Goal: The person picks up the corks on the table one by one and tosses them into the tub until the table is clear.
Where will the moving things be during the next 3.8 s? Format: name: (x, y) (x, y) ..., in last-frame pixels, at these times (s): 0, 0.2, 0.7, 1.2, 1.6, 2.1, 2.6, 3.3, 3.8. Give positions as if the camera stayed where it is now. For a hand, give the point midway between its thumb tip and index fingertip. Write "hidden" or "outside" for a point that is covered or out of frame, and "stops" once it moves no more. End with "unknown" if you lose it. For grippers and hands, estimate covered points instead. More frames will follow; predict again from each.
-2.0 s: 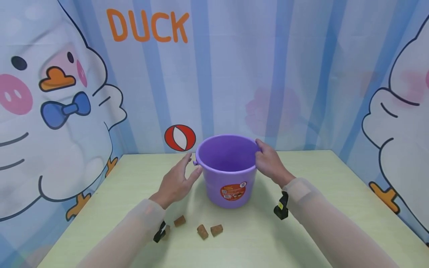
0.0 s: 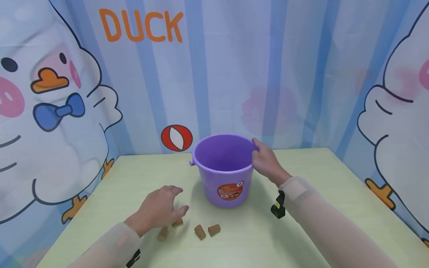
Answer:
brown cork: (177, 223) (177, 223) (177, 223) (177, 223) (177, 220) (178, 220) (179, 219) (181, 212) (185, 206)
left hand: (187, 194) (187, 198) (185, 207) (184, 212) (181, 215) (182, 217) (183, 216) (186, 208) (190, 204)

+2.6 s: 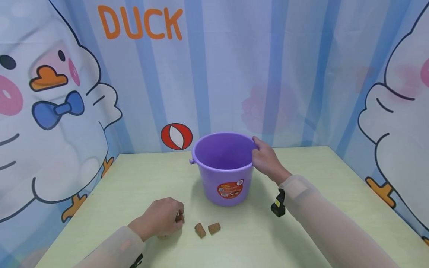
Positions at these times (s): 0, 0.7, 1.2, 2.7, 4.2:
brown cork: (179, 217) (181, 211) (185, 205) (192, 187) (205, 161)
left hand: (183, 214) (186, 207) (190, 203) (196, 185) (208, 162)

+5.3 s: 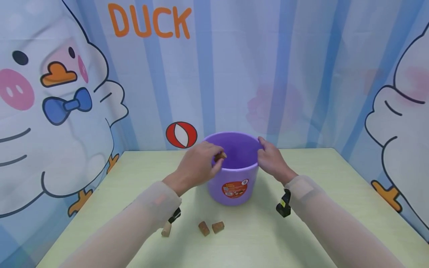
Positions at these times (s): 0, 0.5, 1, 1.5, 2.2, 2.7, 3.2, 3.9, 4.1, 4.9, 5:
left hand: (222, 157) (223, 154) (218, 156) (209, 159) (198, 165) (194, 171) (190, 181) (184, 197) (183, 202) (175, 220) (174, 221)

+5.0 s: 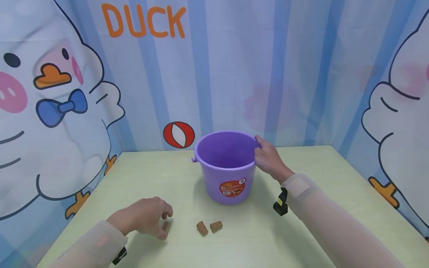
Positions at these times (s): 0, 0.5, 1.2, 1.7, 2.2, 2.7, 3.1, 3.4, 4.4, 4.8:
light tan cork: (166, 227) (166, 227) (166, 228) (172, 221) (178, 214) (185, 207) (189, 202) (191, 198) (197, 187) (199, 181)
left hand: (172, 221) (170, 223) (170, 222) (175, 213) (181, 210) (190, 204) (192, 200) (194, 196) (200, 185) (201, 178)

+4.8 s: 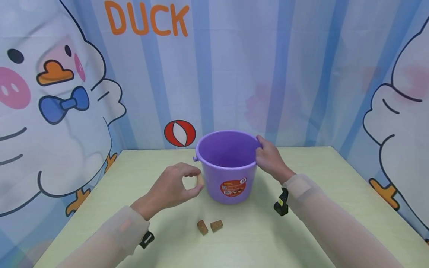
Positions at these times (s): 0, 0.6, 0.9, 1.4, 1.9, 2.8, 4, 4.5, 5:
light tan cork: (200, 180) (204, 171) (206, 167) (210, 160) (214, 157) (219, 154) hidden hidden hidden
left hand: (203, 177) (206, 168) (208, 165) (211, 161) (213, 158) (218, 156) (213, 155) (212, 159) (210, 163)

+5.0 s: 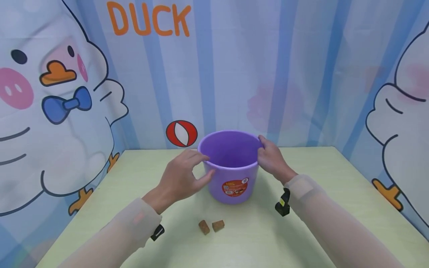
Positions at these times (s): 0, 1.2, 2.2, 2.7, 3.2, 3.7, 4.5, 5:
left hand: (212, 163) (207, 182) (206, 198) (206, 205) (200, 216) (203, 220) stops

